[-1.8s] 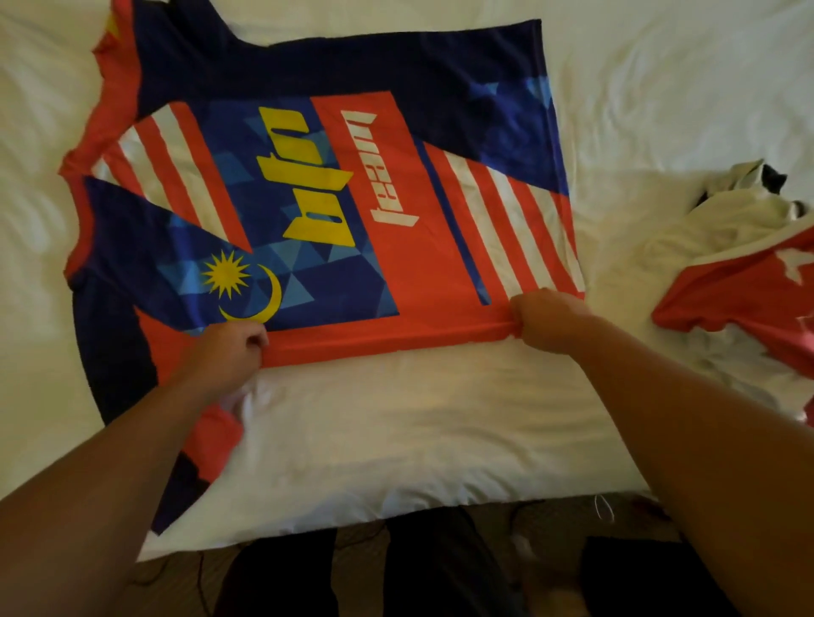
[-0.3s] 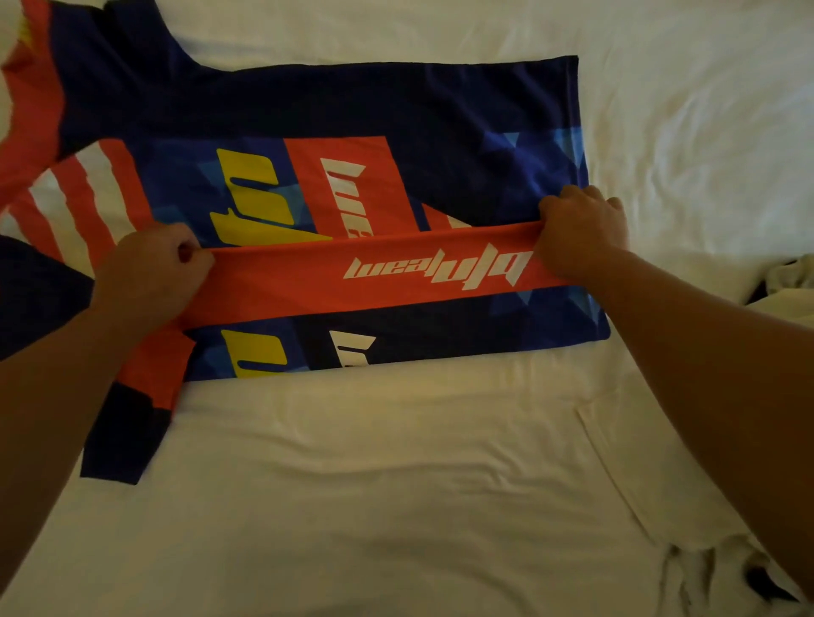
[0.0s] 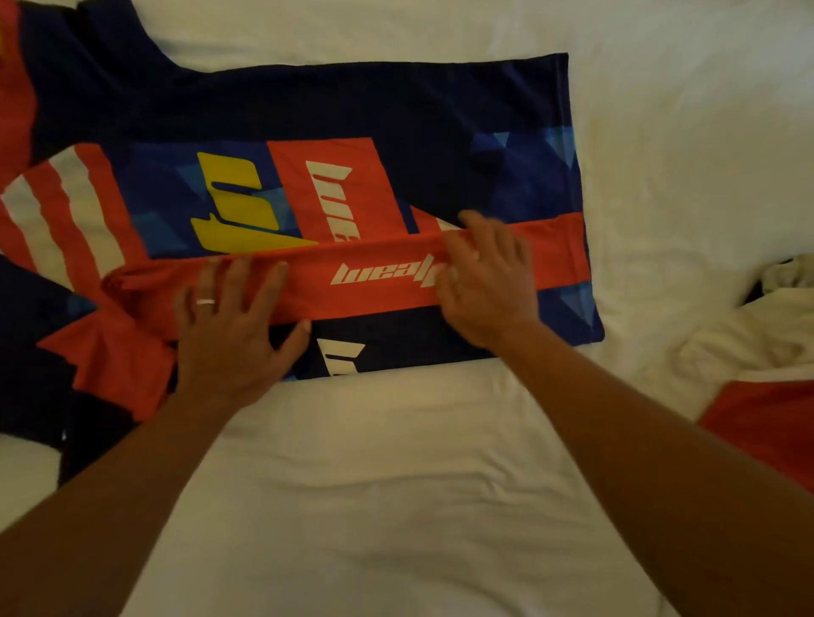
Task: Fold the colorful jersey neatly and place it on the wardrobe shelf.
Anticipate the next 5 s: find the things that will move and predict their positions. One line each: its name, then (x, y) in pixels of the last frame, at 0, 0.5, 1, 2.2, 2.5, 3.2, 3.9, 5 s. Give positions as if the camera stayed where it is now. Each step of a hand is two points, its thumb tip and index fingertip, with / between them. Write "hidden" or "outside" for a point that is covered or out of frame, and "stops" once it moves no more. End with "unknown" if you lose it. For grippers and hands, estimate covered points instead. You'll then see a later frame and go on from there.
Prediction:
colorful red and blue jersey: (280, 235) (285, 236) (282, 230) (239, 243) (166, 237) (141, 230) (106, 248) (135, 255)
left hand: (301, 323)/(271, 269) (200, 271)/(194, 254) (220, 242)/(194, 206) (76, 383)/(77, 390) outside outside outside outside
right hand: (444, 269)/(450, 240) (530, 236)/(525, 220) (524, 221)/(529, 194) (246, 323)/(256, 307) (173, 261)/(190, 271) (76, 150)/(69, 138) (39, 159)/outside (106, 388)/(124, 379)

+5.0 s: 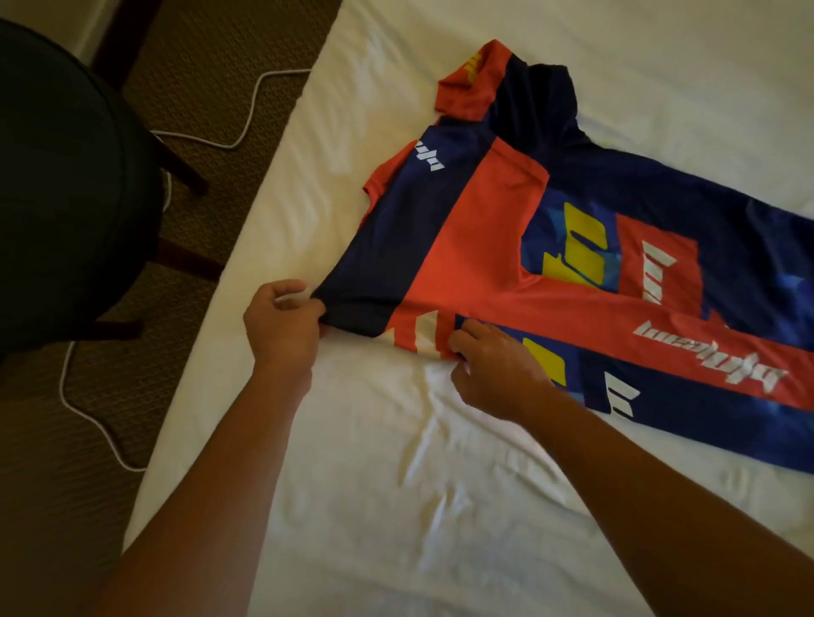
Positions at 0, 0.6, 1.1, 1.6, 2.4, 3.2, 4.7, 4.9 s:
colorful red and blue jersey: (560, 280) (560, 263) (547, 266) (544, 266) (589, 275) (596, 280) (579, 353) (568, 375)
left hand: (322, 308)/(308, 285) (412, 301)/(395, 245) (413, 304)/(395, 246) (413, 304)/(396, 246) (363, 293)/(363, 271) (355, 331)/(348, 315) (419, 453)/(444, 423) (375, 493)/(416, 458)
right hand: (459, 364)/(456, 358) (543, 203)/(544, 201) (458, 158)/(458, 137) (466, 120)/(453, 106) (552, 357)/(550, 353) (554, 383)/(560, 384) (769, 567)/(753, 527) (750, 578)/(745, 526)

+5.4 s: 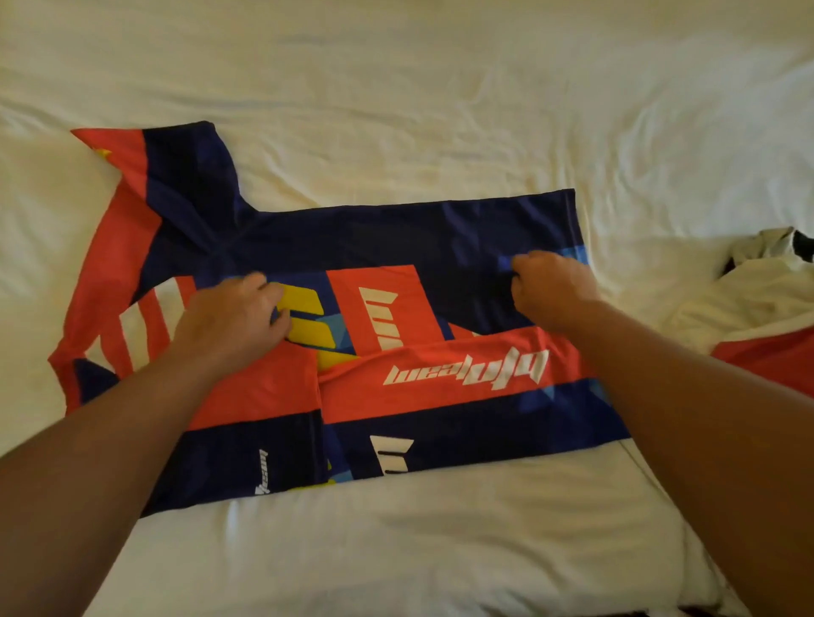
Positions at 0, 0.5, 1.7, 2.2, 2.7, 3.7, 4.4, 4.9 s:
colorful red and blue jersey: (337, 337) (342, 329) (325, 394) (349, 388) (320, 392) (240, 417) (270, 415) (241, 419)
left hand: (281, 313)/(264, 306) (281, 262)/(288, 209) (301, 404)/(275, 416) (387, 369)/(357, 312) (355, 376)/(332, 328) (9, 373)/(96, 400) (85, 498)/(102, 497) (25, 352)/(29, 372)
right hand: (524, 277)/(520, 272) (512, 236)/(514, 197) (587, 363)/(585, 361) (486, 338)/(507, 294) (439, 308)/(466, 265) (116, 481)/(137, 465) (211, 466)/(213, 478) (196, 334)/(205, 326)

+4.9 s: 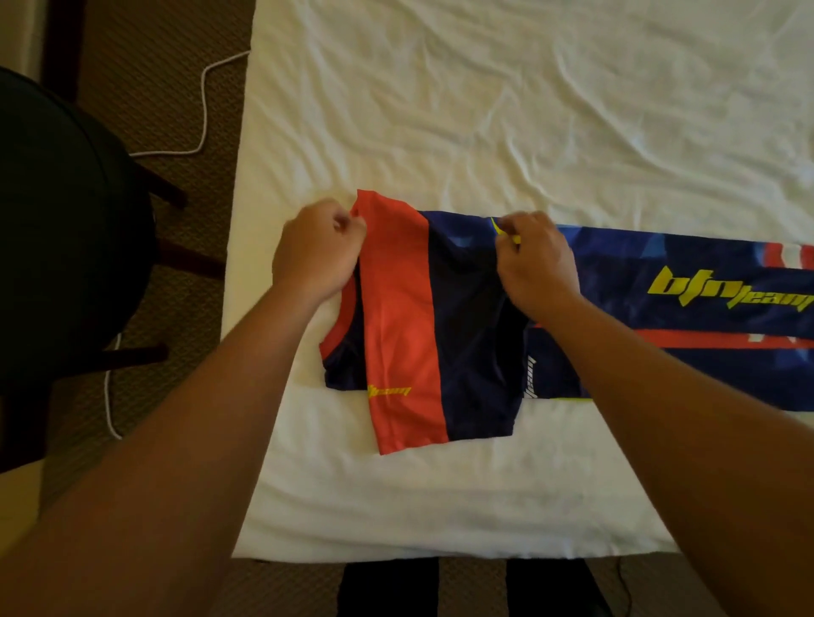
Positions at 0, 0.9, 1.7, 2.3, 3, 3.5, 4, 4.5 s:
colorful red and blue jersey: (560, 318) (541, 314) (567, 319) (603, 315) (604, 311) (593, 317) (588, 315) (614, 320)
left hand: (360, 214)/(355, 236) (398, 219)/(378, 190) (400, 280)/(389, 218) (423, 243)/(398, 239) (426, 222)/(406, 200) (468, 272)/(461, 219) (729, 415)/(724, 383) (805, 424)/outside
right hand: (507, 229)/(500, 224) (451, 249)/(459, 223) (398, 406)/(405, 406) (537, 280)/(545, 279) (574, 224)/(583, 212) (521, 292)/(527, 248) (800, 284)/(786, 253) outside

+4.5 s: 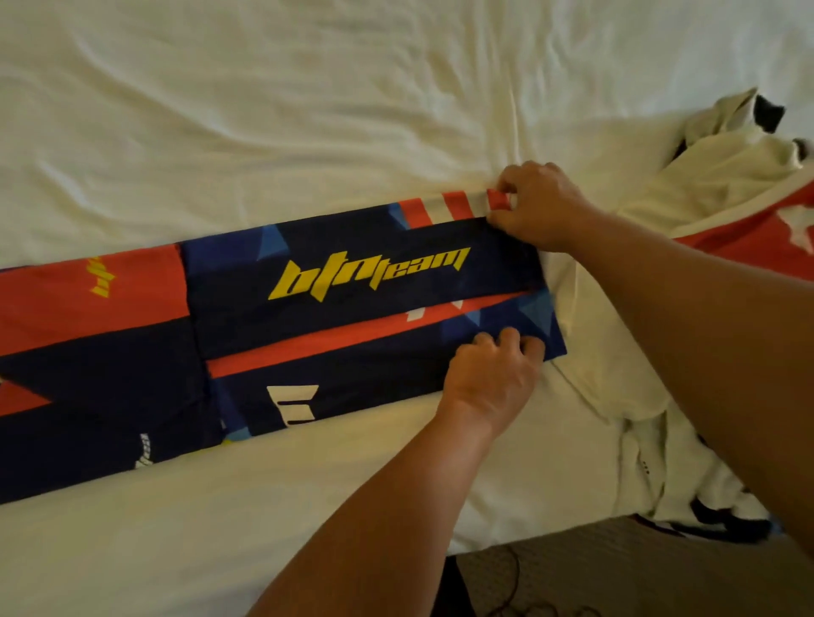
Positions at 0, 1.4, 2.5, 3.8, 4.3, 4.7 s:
colorful red and blue jersey: (254, 337) outside (54, 370) (16, 382) outside (47, 397)
left hand: (501, 388)/(509, 367) outside outside outside outside outside
right hand: (492, 209)/(500, 196) outside (87, 316)/(115, 258) (115, 277)/(131, 265) outside (217, 449)/(220, 434)

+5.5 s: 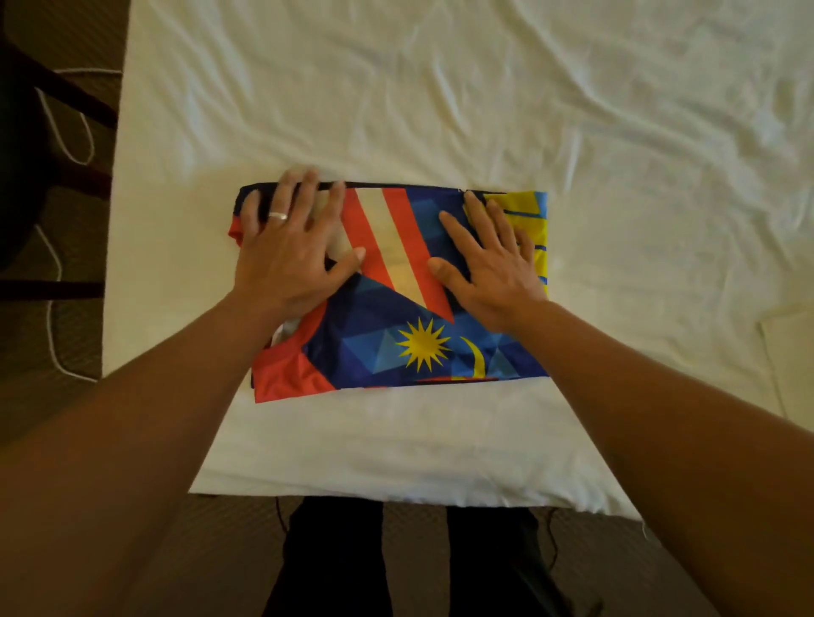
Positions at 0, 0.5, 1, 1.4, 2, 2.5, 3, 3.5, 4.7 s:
colorful red and blue jersey: (394, 286) (398, 288) (394, 264) outside hidden hidden hidden hidden hidden
left hand: (357, 249)/(331, 186) (300, 251)/(285, 270) (274, 218)/(276, 218) unknown
right hand: (435, 260)/(446, 214) (513, 273)/(516, 279) (520, 235)/(521, 242) outside unknown

